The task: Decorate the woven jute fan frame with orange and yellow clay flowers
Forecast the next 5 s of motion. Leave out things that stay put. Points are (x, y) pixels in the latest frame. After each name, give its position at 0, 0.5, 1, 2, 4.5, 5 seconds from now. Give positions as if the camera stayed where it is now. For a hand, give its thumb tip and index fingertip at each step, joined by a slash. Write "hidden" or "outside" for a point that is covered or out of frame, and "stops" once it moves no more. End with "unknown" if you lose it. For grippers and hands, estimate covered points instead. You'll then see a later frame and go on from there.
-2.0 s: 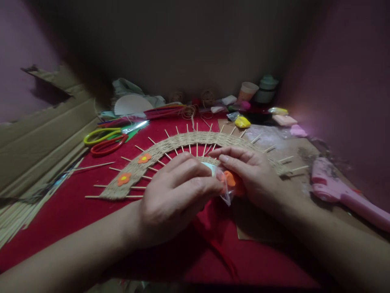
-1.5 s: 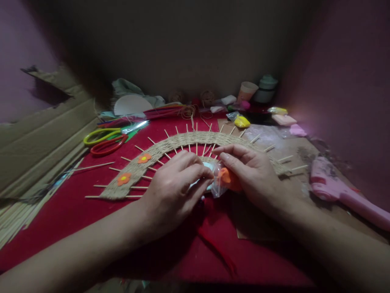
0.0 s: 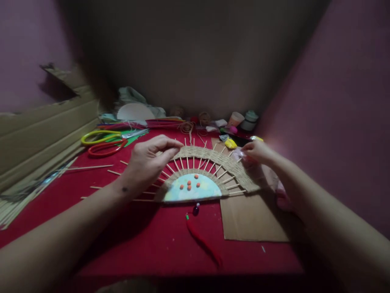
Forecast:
orange clay in clear plastic bag: (243, 155) (255, 159) stops
small orange clay ball: (196, 177) (196, 177) (195, 176) (177, 151) (165, 153) (168, 152)
left hand: (180, 149)/(183, 148) (150, 128)/(153, 130) (148, 144)/(151, 143) (164, 154)/(173, 145) unknown
right hand: (245, 152)/(241, 153) (197, 176)/(190, 178) (196, 172)/(195, 177) (178, 153)/(177, 152) (174, 154)/(163, 156) (179, 154)/(164, 154)

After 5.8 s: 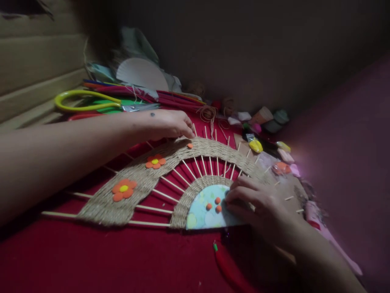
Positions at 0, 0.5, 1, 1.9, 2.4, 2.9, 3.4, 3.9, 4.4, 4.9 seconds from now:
small orange clay ball: (228, 204) (216, 165) (206, 151) (195, 148) stops
left hand: (193, 139)/(193, 137) (198, 137)/(202, 131) (201, 133)/(206, 129) (198, 134)/(203, 132) (199, 135)/(203, 132) (198, 135)/(202, 134) (199, 136)/(204, 134) stops
right hand: (231, 203)/(227, 208) (217, 165)/(218, 168) (205, 152)/(208, 152) (198, 148)/(196, 151) (205, 149)/(194, 150) (203, 153)/(189, 152) (207, 153)/(190, 150) (199, 149)/(194, 149) (199, 153)/(198, 153) (202, 150)/(197, 150)

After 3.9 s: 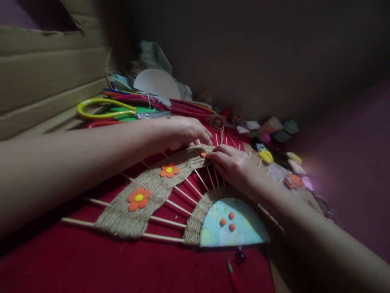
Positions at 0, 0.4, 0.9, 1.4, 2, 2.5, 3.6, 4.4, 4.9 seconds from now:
small orange clay ball: (232, 216) (232, 216) (232, 216) (232, 216) (232, 215) (226, 164) (213, 154) stops
right hand: (212, 159)/(206, 158) (212, 162)/(210, 162) (216, 159)/(210, 159) (219, 156)/(214, 158) (240, 217)/(230, 220) (227, 165)/(229, 166) (214, 155)/(212, 155) (218, 159)/(205, 160) (219, 154)/(210, 154)

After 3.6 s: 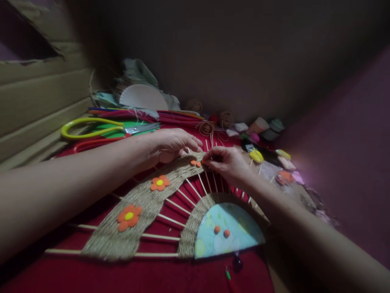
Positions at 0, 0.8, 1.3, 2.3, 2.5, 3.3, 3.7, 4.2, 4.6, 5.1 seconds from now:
small orange clay ball: (227, 234) (227, 234) (227, 234) (211, 157) (202, 153) (198, 159) stops
small orange clay ball: (217, 230) (217, 230) (217, 230) (217, 230) (217, 230) (217, 230) (217, 230) (217, 230) (214, 227) (197, 156)
right hand: (204, 163)/(202, 163) (208, 166)/(197, 168) (209, 161)/(201, 162) (213, 162)/(211, 159) (204, 155)/(202, 154) (207, 159)/(194, 160) (210, 164)/(194, 164) (220, 183)/(214, 184) (220, 226)/(217, 238) (199, 155)/(197, 154)

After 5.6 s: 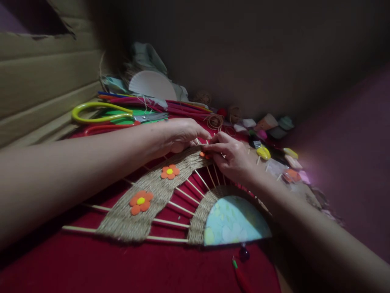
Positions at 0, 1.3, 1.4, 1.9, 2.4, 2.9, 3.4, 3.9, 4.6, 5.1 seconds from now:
left hand: (213, 143)/(216, 144) (212, 141)/(216, 140) (213, 141)/(216, 140) (211, 147)/(219, 136) (211, 155)/(220, 140) (210, 150)/(217, 139) (209, 155)/(215, 141) (209, 155)/(216, 144) (211, 151)/(217, 141) (211, 149)/(215, 140)
right hand: (213, 151)/(200, 152) (216, 168)/(198, 157) (216, 167)/(197, 156) (220, 167)/(197, 155) (225, 170)/(208, 153) (218, 172)/(203, 155) (219, 173)/(203, 156) (219, 173)/(203, 157) (221, 166)/(206, 151) (220, 165)/(206, 151)

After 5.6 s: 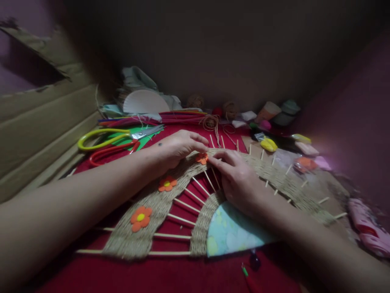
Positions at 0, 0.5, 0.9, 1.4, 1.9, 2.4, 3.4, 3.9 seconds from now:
left hand: (210, 152)/(210, 145) (207, 152)/(212, 142) (205, 154)/(211, 142) (206, 162)/(211, 145) (208, 156)/(211, 144) (212, 155)/(209, 142) (211, 161)/(210, 141) (212, 159)/(209, 138)
right hand: (221, 169)/(204, 161) (216, 175)/(198, 162) (218, 176)/(199, 161) (227, 169)/(208, 154) (223, 170)/(203, 154) (230, 169)/(211, 152) (226, 169)/(205, 161) (228, 167)/(211, 163)

